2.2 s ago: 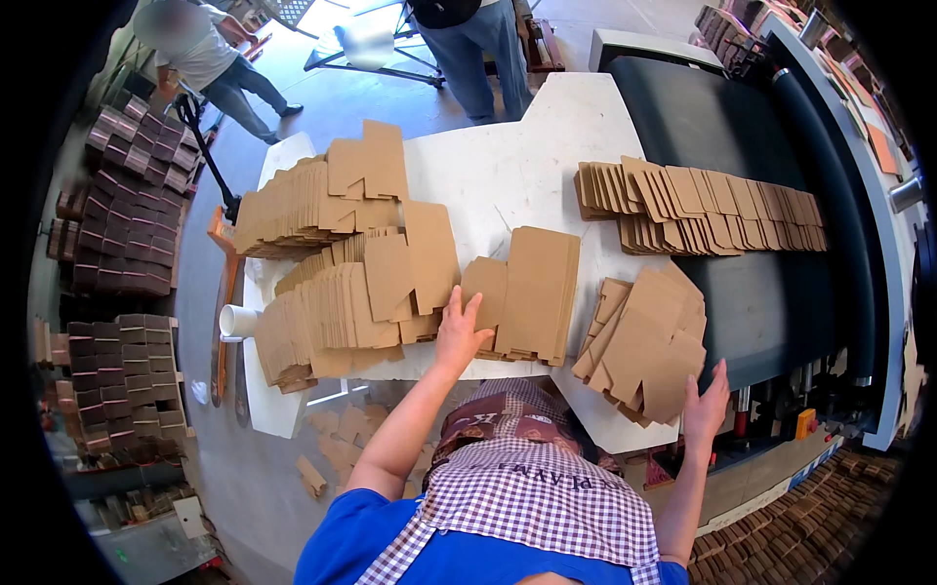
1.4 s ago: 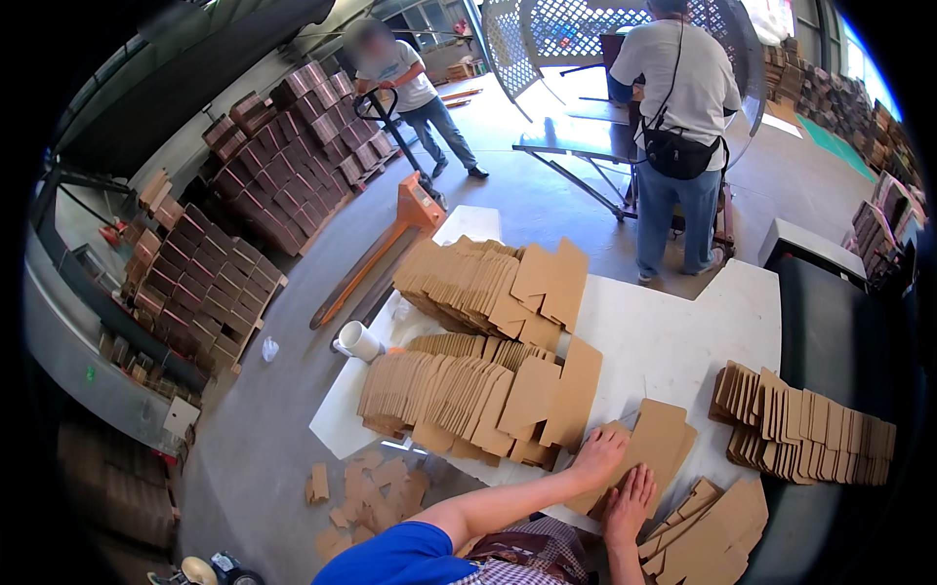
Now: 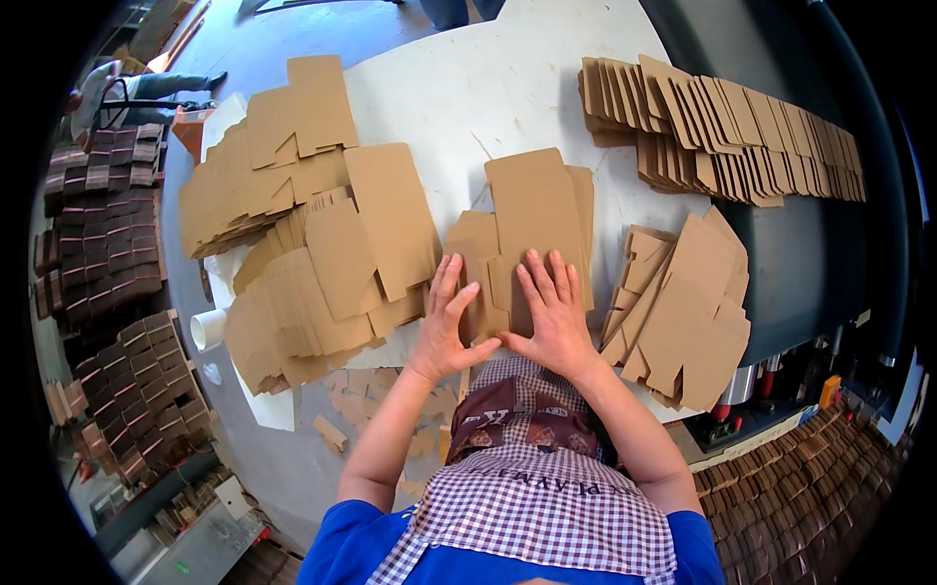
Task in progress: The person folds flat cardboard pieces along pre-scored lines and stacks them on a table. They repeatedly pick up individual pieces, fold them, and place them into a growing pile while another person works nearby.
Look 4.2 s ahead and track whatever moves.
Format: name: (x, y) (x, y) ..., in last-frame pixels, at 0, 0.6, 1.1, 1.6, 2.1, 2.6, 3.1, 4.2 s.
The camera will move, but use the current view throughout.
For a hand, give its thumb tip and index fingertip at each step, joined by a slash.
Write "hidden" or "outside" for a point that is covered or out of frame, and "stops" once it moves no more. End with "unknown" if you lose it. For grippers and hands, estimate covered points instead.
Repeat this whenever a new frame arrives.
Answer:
left hand: (498, 335)/(475, 279) (496, 319)/(494, 288) (498, 316)/(497, 287) (496, 317)/(498, 287) (502, 292)/(502, 261) (478, 302)/(437, 266) (445, 290)/(434, 283) (631, 317)/(616, 280)
right hand: (508, 335)/(524, 267) (509, 354)/(524, 272) (511, 353)/(525, 274) (512, 353)/(525, 273) (514, 352)/(526, 273) (494, 326)/(528, 257) (489, 313)/(525, 250) (695, 360)/(716, 344)

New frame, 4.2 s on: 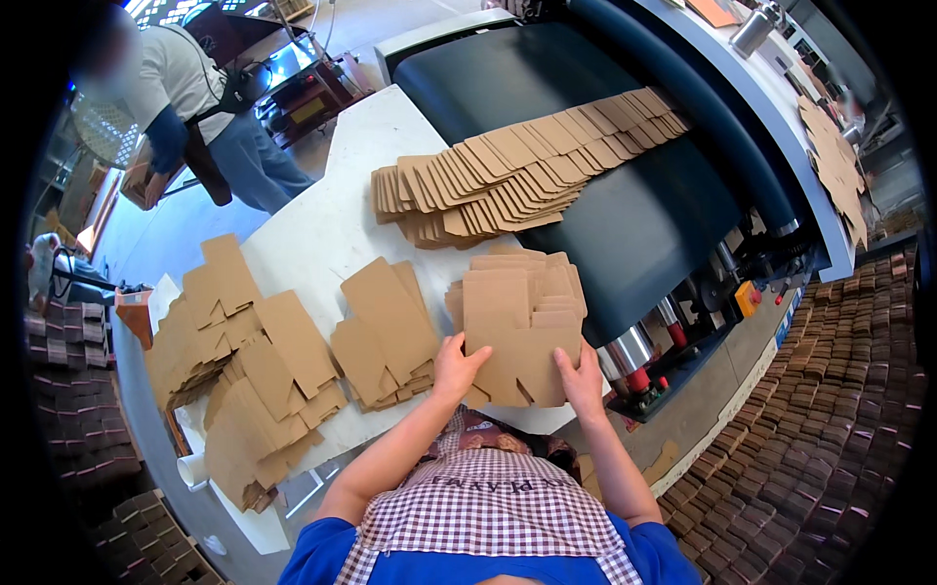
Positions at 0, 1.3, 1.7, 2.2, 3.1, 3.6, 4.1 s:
few flat cardboard blanks: (520, 333) (303, 452) (270, 550) stops
thin bunch of cardboard blanks: hidden hidden hidden (519, 327) (496, 344) (403, 388) (362, 439)
left hand: (488, 350)/(469, 330) (323, 481)/(297, 452) (284, 576)/(279, 573) (319, 464)/(319, 454) (468, 369)/(457, 351) (386, 389)/(360, 356) (341, 439)/(325, 426)
right hand: (556, 354)/(575, 333) (384, 439)/(376, 411) (314, 480)/(313, 464) (546, 327)/(564, 317) (542, 411)/(549, 394) (480, 391)/(465, 360) (461, 427)/(418, 409)

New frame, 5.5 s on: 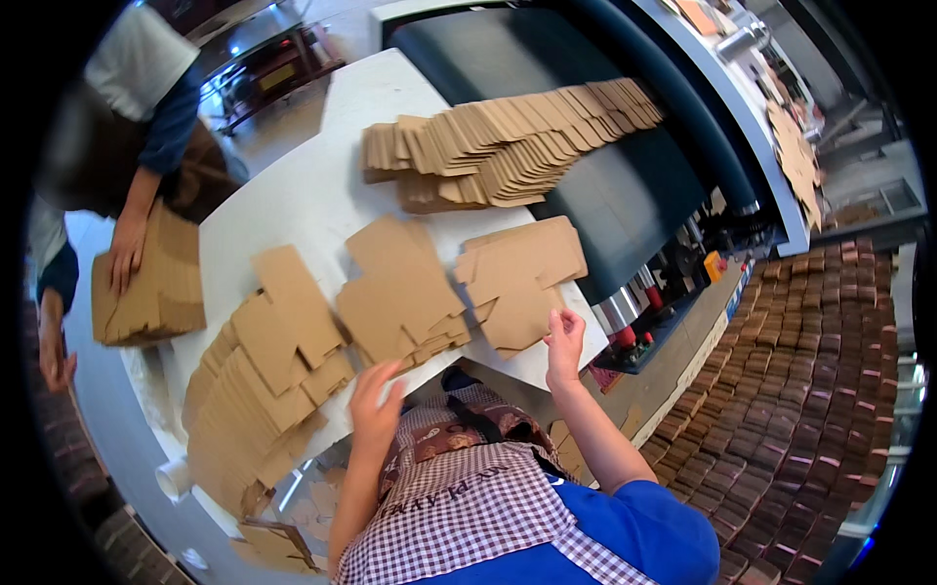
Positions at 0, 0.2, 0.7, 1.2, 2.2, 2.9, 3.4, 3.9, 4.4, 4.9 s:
medium stack of cardboard blanks: (520, 278) (524, 280) (542, 289) (543, 283) (495, 292) (487, 301) (465, 321) (484, 315) (485, 293) (434, 286)
left hand: (399, 385)/(392, 369) (489, 286)/(478, 253) (525, 283)/(490, 261) (538, 323)/(509, 302) (466, 312)/(423, 293) (469, 328)/(436, 310) (426, 353)/(402, 331) (462, 364)/(423, 338) (395, 340)/(361, 341) (392, 324)/(401, 333)
right hand: (550, 314)/(556, 313) (549, 325)/(549, 329) (569, 317)/(562, 314) (551, 316)/(563, 298) (531, 333)/(524, 313) (507, 335)/(530, 298) (509, 321)/(497, 315) (526, 323)/(514, 307) (525, 294)/(513, 282) (475, 276)/(469, 265)

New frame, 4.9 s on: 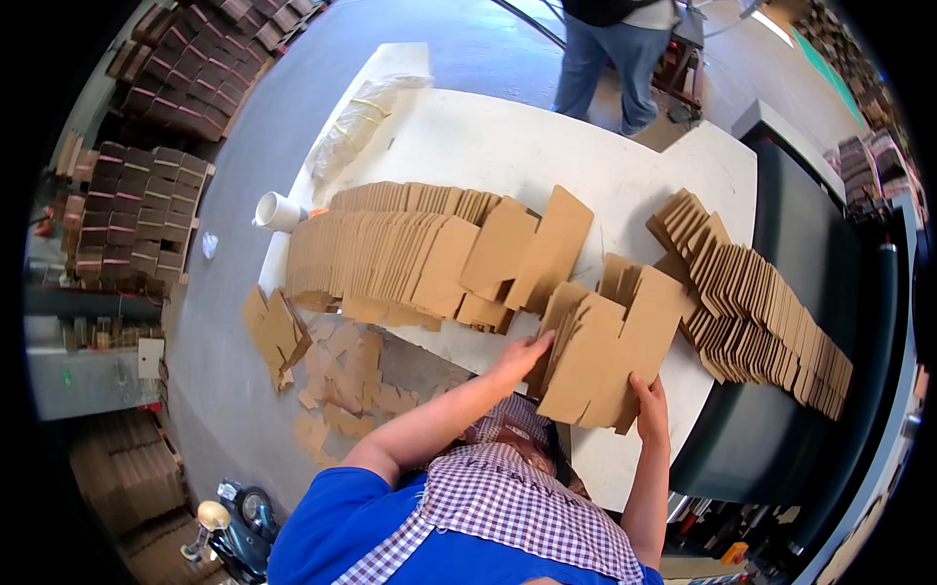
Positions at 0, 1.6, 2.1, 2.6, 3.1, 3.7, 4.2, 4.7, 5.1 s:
medium stack of cardboard blanks: (605, 345) (398, 120) stops
thick batch of overlapping cardboard blanks: (732, 300) (732, 300) (714, 296) (746, 298) (735, 298) (699, 298) (697, 297) (656, 350) (681, 324)
left hand: (555, 336)/(547, 343) (417, 94)/(417, 85) (640, 237)/(633, 239) (706, 294)/(710, 271) (699, 307)/(705, 291) (660, 285)/(661, 285) (688, 307)/(685, 280) (610, 364)/(637, 319) (693, 275)/(678, 247)
right hand: (635, 375)/(638, 361) (600, 323)/(618, 319) (707, 403)/(711, 399) (787, 353)/(790, 357) (777, 345)/(775, 350) (765, 333)/(773, 338) (757, 339)/(757, 330) (682, 401)/(672, 381) (762, 350)/(721, 336)

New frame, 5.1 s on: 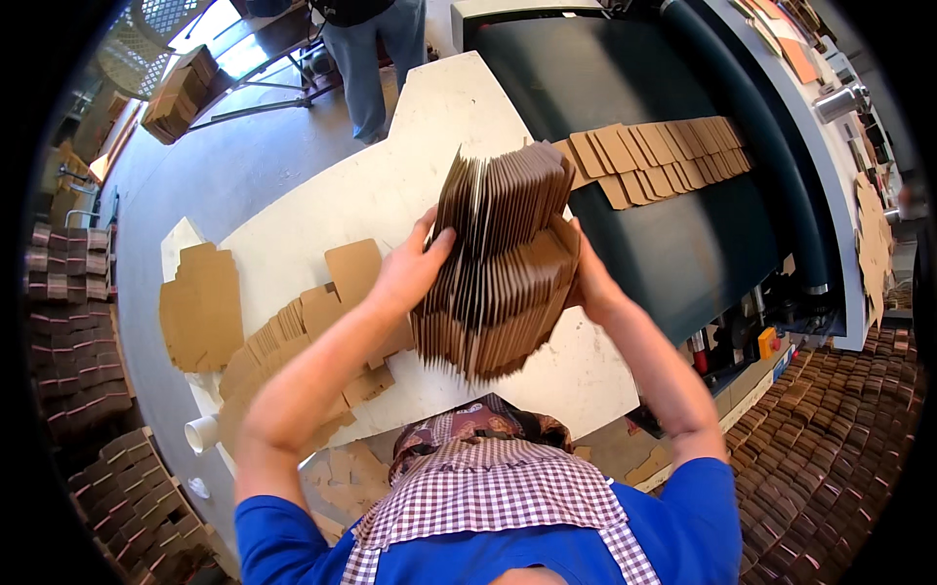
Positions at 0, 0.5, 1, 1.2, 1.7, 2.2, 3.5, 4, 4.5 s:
thick batch of overlapping cardboard blanks: (495, 263) (515, 351) (522, 351) (525, 348) (525, 348) (523, 349) (535, 347) (547, 345) (562, 342)
left hand: (449, 232)/(431, 215) (425, 302)/(435, 289) (424, 314)/(450, 310) (426, 321)/(451, 313) (448, 352)/(447, 313) (461, 355)/(446, 315) (484, 359)/(504, 344) (524, 360)/(508, 343) (541, 365)/(544, 348)
right hand: (578, 218)/(544, 234) (606, 300)/(574, 329) (590, 368)/(598, 351) (594, 366)/(597, 352) (595, 365)/(596, 354) (593, 367)/(594, 354) (593, 368)/(596, 353) (600, 367)/(604, 355) (611, 363)/(615, 353)

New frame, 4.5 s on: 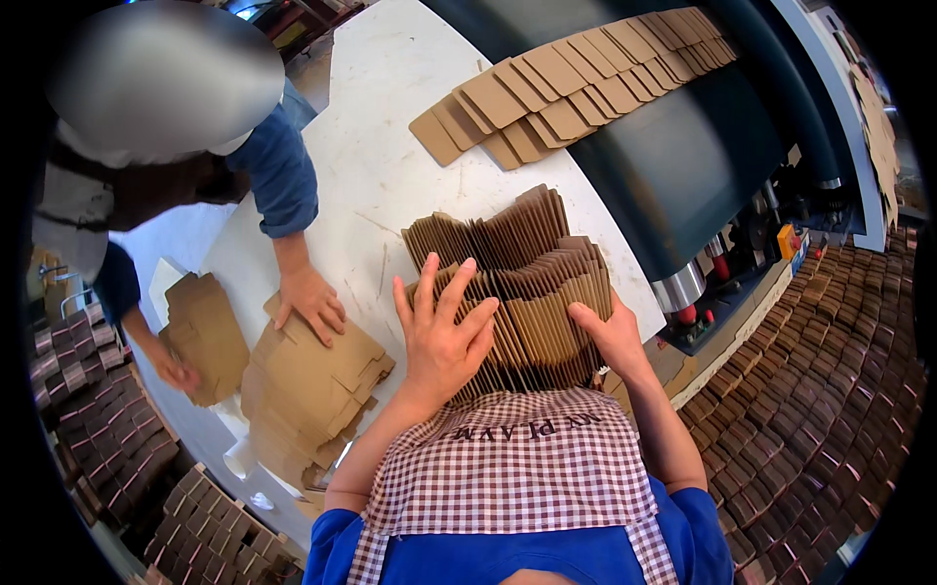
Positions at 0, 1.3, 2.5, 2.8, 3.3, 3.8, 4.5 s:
thick batch of overlapping cardboard blanks: (509, 295) (531, 275) (537, 266) (543, 265) stops
left hand: (491, 324)/(489, 306) (534, 323)/(554, 297) (571, 338)/(579, 296) (582, 343)/(591, 293) (594, 345)/(588, 297) (612, 351)/(604, 276) (632, 336)/(626, 268)
right hand: (573, 304)/(582, 289) (596, 293)/(602, 271) (607, 289)/(611, 268) (609, 289)/(614, 267) (610, 288)/(613, 264) (606, 290)/(611, 264) (599, 297)/(611, 262)

